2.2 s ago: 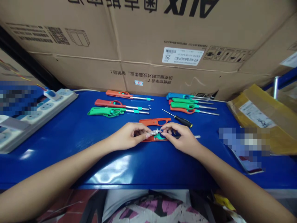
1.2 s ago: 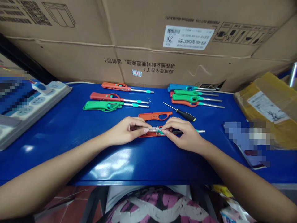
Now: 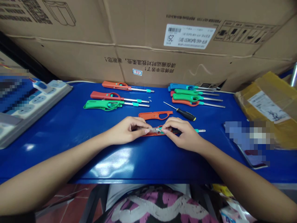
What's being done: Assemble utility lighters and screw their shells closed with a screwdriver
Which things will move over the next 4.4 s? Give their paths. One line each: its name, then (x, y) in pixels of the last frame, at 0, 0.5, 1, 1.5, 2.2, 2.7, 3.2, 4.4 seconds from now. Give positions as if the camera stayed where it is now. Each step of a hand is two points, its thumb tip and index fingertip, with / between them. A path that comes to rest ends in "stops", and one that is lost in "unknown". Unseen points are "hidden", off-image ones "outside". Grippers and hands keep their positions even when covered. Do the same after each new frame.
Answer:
left hand: (150, 131)/(155, 132) (151, 133)/(155, 133) (152, 133)/(157, 132) (152, 130)/(156, 128) (152, 130)/(157, 129) (153, 130)/(157, 131) (152, 129)/(156, 130) (145, 135)/(152, 132)
right hand: (163, 130)/(162, 133) (163, 131)/(161, 133) (163, 130)/(161, 133) (163, 129)/(164, 131) (163, 131)/(161, 133) (162, 131)/(161, 132) (162, 131)/(161, 132) (163, 134)/(156, 131)

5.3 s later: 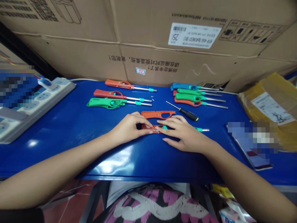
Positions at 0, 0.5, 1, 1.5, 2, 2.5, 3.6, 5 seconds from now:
orange lighter shell half: (158, 115) (158, 115) (158, 115) (158, 115) (158, 115) (157, 115) (162, 119) (159, 127)
left hand: (153, 133)/(154, 129) (149, 130)/(153, 127) (151, 132)/(156, 130) (155, 130)/(158, 126) (153, 128)/(157, 126) (152, 129)/(156, 127) (150, 124)/(158, 114) (149, 132)/(152, 125)
right hand: (165, 139)/(156, 132) (166, 133)/(159, 131) (167, 132)/(159, 125) (165, 132)/(158, 124) (166, 132)/(158, 129) (171, 125)/(162, 120) (176, 119)/(174, 114) (167, 132)/(164, 122)

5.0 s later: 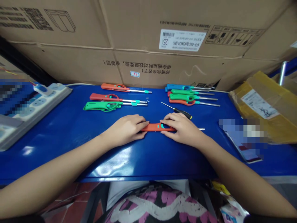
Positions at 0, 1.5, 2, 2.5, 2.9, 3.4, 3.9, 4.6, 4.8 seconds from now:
orange utility lighter with metal nozzle: (156, 128) (156, 120) (156, 125) (154, 122) (147, 117) (141, 110) (152, 121) stops
left hand: (145, 132)/(148, 125) (148, 121)/(151, 115) (150, 131)/(154, 124) (145, 121)/(147, 119) (143, 116)/(141, 116) (135, 106)/(129, 112) (150, 119)/(148, 126) (148, 122)/(149, 121) (146, 118)/(149, 120)
right hand: (163, 132)/(159, 122) (165, 126)/(160, 118) (165, 128)/(157, 123) (166, 127)/(165, 127) (168, 125)/(164, 117) (176, 114)/(174, 111) (168, 124)/(165, 122) (167, 125)/(165, 123) (169, 124)/(165, 122)

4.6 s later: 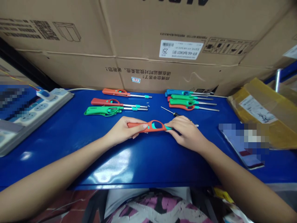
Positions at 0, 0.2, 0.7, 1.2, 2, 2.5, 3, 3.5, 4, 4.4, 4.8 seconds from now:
orange utility lighter with metal nozzle: (153, 127) (153, 126) (157, 131) (156, 131) (158, 133) (159, 133) (159, 133) stops
black and yellow screwdriver: (174, 114) (174, 114) (180, 117) (172, 114) (168, 113) (169, 113) (169, 112) (170, 111) (173, 112) (172, 116) (171, 118)
left hand: (148, 127)/(150, 126) (146, 123)/(149, 125) (147, 134)/(154, 127) (141, 135)/(145, 129) (145, 137)/(149, 129) (145, 138)/(150, 129) (145, 138)/(149, 129) (145, 137)/(149, 129) (147, 130)/(147, 123) (145, 122)/(145, 120) (145, 126)/(146, 124)
right hand: (167, 130)/(165, 128) (170, 130)/(166, 127) (186, 121)/(182, 114) (175, 119)/(173, 114) (173, 117)/(170, 113) (173, 117)/(171, 113) (174, 117)/(171, 113) (175, 115)/(172, 112) (182, 111)/(178, 112) stops

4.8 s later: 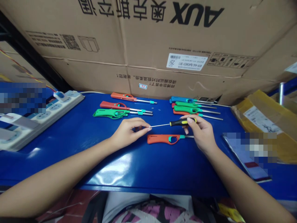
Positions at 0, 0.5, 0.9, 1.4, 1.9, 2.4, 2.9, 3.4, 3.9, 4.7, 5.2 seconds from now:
black and yellow screwdriver: (177, 123) (178, 124) (177, 125) (176, 126) (174, 128) (166, 131) (170, 131) (173, 129) (171, 130) (168, 131) (171, 133)
left hand: (151, 130)/(151, 129) (150, 131)/(152, 131) (150, 132)/(151, 133) (149, 132)/(151, 133) (149, 133)/(149, 133) (149, 137)/(150, 136) (155, 149)/(158, 133) (155, 149)/(159, 138) (157, 151)/(160, 139) stops
right hand: (186, 118)/(181, 119) (187, 116)/(182, 119) (186, 118)/(181, 120) (184, 120)/(180, 122) (181, 124)/(179, 123) (166, 136)/(163, 129) (168, 132)/(164, 128) (172, 125)/(170, 124) (171, 127)/(169, 126) (164, 131)/(162, 121) (166, 135)/(164, 124)

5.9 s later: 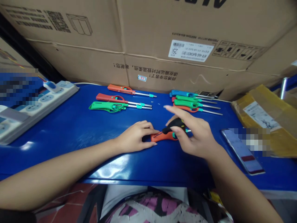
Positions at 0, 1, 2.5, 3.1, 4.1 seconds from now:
orange utility lighter with metal nozzle: (166, 136) (163, 137) (160, 138) (166, 137) (159, 137)
black and yellow screwdriver: (173, 126) (171, 135) (176, 133) (172, 127) (171, 136)
right hand: (172, 129)/(165, 113) (173, 131)/(166, 123) (167, 130)/(164, 120) (176, 128)/(164, 114) (162, 136)/(161, 125)

